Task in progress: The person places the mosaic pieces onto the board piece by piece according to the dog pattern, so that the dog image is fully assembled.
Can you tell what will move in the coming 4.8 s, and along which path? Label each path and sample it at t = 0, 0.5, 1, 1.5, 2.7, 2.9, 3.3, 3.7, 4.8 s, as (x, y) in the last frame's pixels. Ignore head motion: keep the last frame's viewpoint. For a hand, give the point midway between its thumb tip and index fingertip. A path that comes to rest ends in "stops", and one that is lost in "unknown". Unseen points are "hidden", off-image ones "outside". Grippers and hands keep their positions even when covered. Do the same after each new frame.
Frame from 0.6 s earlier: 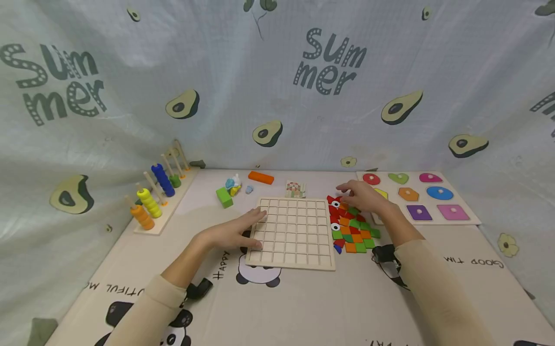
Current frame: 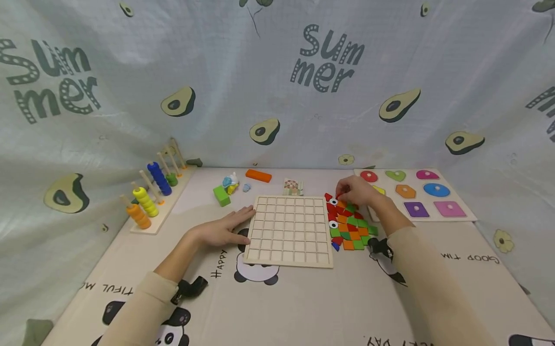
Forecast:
red quarter-circle tile: (341, 204) (281, 193) (271, 201) stops
orange square tile: hidden hidden (342, 204) hidden (316, 189) (290, 193) (280, 200) stops
right hand: (334, 196) (279, 190) (267, 199) (285, 188) (312, 188) (286, 192) (276, 197) (277, 203) (323, 189)

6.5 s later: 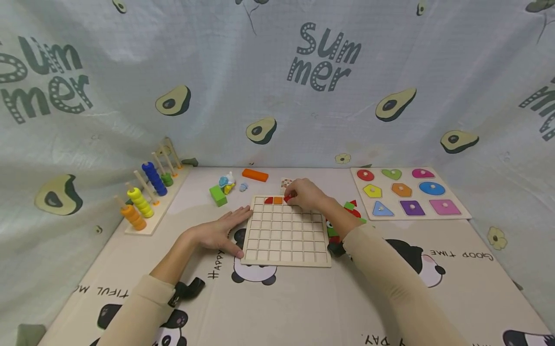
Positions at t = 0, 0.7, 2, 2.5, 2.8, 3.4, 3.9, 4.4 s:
red quarter-circle tile: hidden hidden (342, 211) (306, 198) (273, 199) (256, 206) stops
right hand: (282, 201) (290, 195) (338, 212) (301, 198) (270, 200) (253, 206) (255, 206) (319, 194)

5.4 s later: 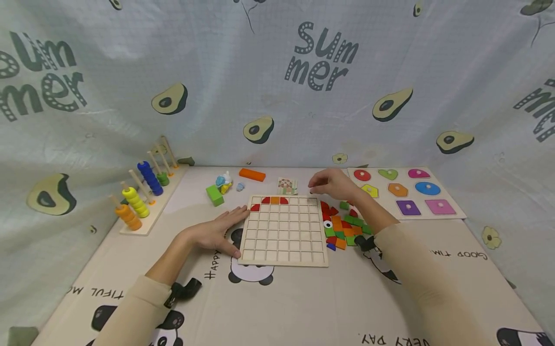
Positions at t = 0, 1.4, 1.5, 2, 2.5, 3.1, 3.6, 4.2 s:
white round eye tile: (311, 189) (264, 208) stops
red triangle tile: (351, 203) (351, 203) (351, 203) (351, 203) (351, 204) (329, 193) (274, 204) (273, 209)
right hand: (306, 190) (261, 205) (266, 201) (337, 194) (344, 205) (324, 193) (271, 205) (269, 212)

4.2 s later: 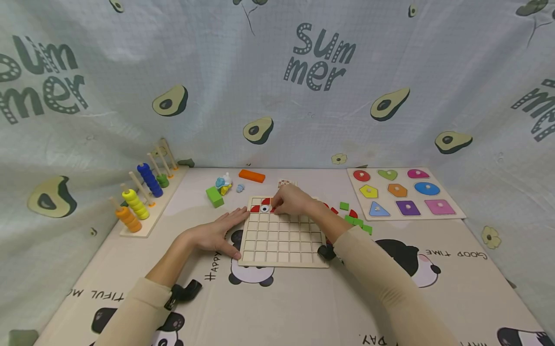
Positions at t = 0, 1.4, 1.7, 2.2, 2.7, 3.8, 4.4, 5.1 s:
white round eye tile: hidden (327, 224) (327, 224) (326, 214) (288, 204) (284, 209) stops
red quarter-circle tile: (324, 206) (324, 206) (324, 206) (324, 206) hidden hidden (324, 205) (322, 192)
right hand: (270, 211) (322, 225) (323, 226) (320, 214) (284, 202) (284, 201) (319, 202) (316, 194)

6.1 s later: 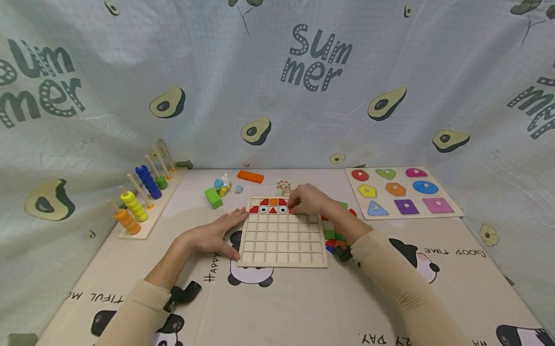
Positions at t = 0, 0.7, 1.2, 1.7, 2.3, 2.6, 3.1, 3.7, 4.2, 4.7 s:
green square tile: (343, 206) (343, 205) (343, 205) (334, 197) (255, 217) stops
right hand: (286, 209) (315, 200) (338, 203) (324, 201) (251, 215) (251, 219) (250, 221) (252, 216) (312, 197) (327, 210)

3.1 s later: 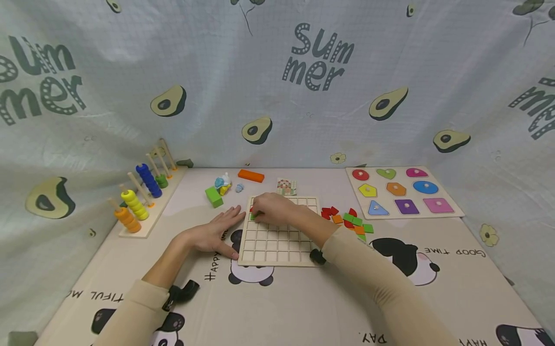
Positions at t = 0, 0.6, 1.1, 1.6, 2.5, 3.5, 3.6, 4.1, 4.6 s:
red quarter-circle tile: (334, 210) (334, 210) (334, 210) (334, 210) (305, 195) (263, 217) stops
right hand: (251, 221) (253, 215) (313, 196) (327, 210) (299, 196) (260, 215) (260, 216) (280, 201) (327, 196)

